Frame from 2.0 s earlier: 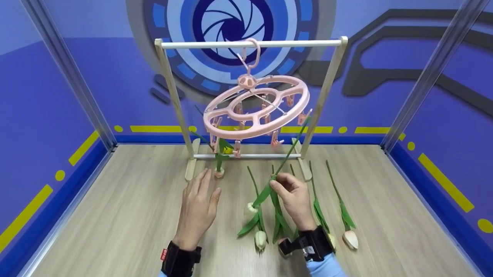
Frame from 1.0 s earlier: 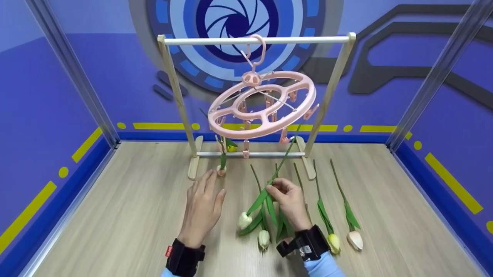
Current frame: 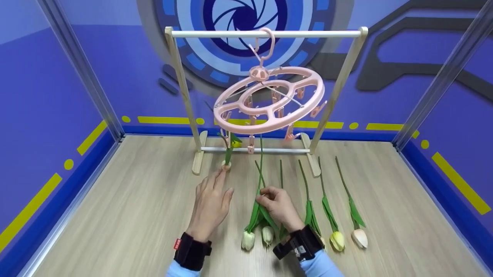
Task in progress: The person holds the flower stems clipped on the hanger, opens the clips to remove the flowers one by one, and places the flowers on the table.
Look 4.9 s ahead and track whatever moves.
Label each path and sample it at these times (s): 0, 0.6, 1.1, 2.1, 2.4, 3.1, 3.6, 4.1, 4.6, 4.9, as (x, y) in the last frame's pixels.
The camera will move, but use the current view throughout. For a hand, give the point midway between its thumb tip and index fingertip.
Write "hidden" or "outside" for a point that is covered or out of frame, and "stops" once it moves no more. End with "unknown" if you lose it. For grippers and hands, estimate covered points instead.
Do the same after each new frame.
white tulip: (260, 194) (249, 202) (244, 203) (240, 206) stops
pale peach tulip: (229, 149) (229, 149) (229, 149) (229, 149) (229, 149) (229, 144) (229, 146) (230, 153) (232, 164) (238, 168)
left hand: (233, 180) (231, 179) (227, 179) (226, 180) (225, 178) (228, 149) (234, 146) (235, 152) (237, 160) (243, 165)
right hand: (260, 199) (257, 205) (252, 209) (247, 214) (254, 209) (261, 202) (271, 195) (271, 194) (270, 193) (273, 189)

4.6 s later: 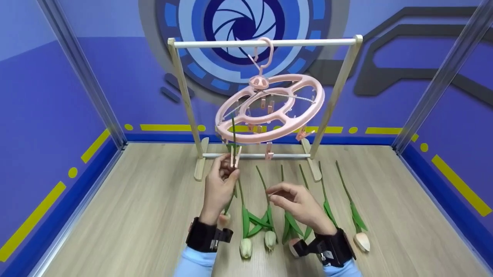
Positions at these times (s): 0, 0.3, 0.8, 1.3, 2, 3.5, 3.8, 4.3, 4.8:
pale peach tulip: (234, 169) (240, 173) (247, 175) (250, 175) (253, 177) (251, 182) stops
left hand: (238, 165) (245, 170) (252, 173) (258, 176) (262, 177) (254, 189) (254, 188) (255, 189) (258, 192)
right hand: (272, 197) (275, 193) (278, 180) (276, 170) (273, 166) (280, 168) stops

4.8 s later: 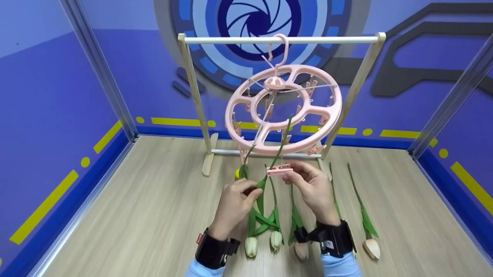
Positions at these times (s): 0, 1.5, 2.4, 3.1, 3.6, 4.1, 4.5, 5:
pale peach tulip: (261, 184) (261, 185) (261, 185) (256, 183) (248, 179) (238, 175) (230, 172) (227, 173)
left hand: (265, 192) (265, 192) (265, 193) (259, 190) (252, 186) (242, 183) (235, 179) (232, 179)
right hand: (289, 171) (290, 171) (290, 172) (290, 169) (292, 171) (294, 172) (299, 174) (303, 183)

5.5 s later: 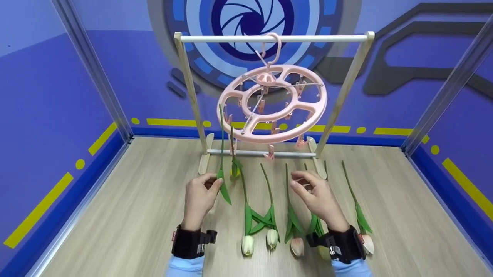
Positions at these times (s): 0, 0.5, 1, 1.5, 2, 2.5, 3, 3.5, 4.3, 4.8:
pale peach tulip: (220, 175) (220, 178) (219, 183) (222, 191) (226, 198) (229, 201) (229, 202) (229, 204) stops
left hand: (225, 181) (224, 185) (221, 189) (222, 194) (225, 201) (227, 202) (226, 204) (231, 211) (236, 197) (235, 178)
right hand: (294, 181) (289, 183) (282, 185) (282, 185) (283, 185) (284, 185) (285, 185) (285, 185) (283, 185) (274, 185)

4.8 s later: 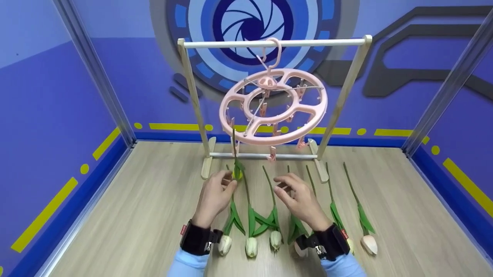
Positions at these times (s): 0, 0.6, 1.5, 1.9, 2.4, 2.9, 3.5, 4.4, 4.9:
yellow tulip: (237, 163) (236, 162) (240, 161) (246, 164) (248, 170) (253, 176) (256, 180) (257, 181) (258, 184)
left hand: (238, 180) (239, 161) (245, 156) (250, 159) (253, 163) (259, 172) (262, 177) stops
right hand: (277, 187) (260, 178) (253, 165) (254, 164) (259, 163) (266, 165) (271, 170) (277, 172) (277, 174)

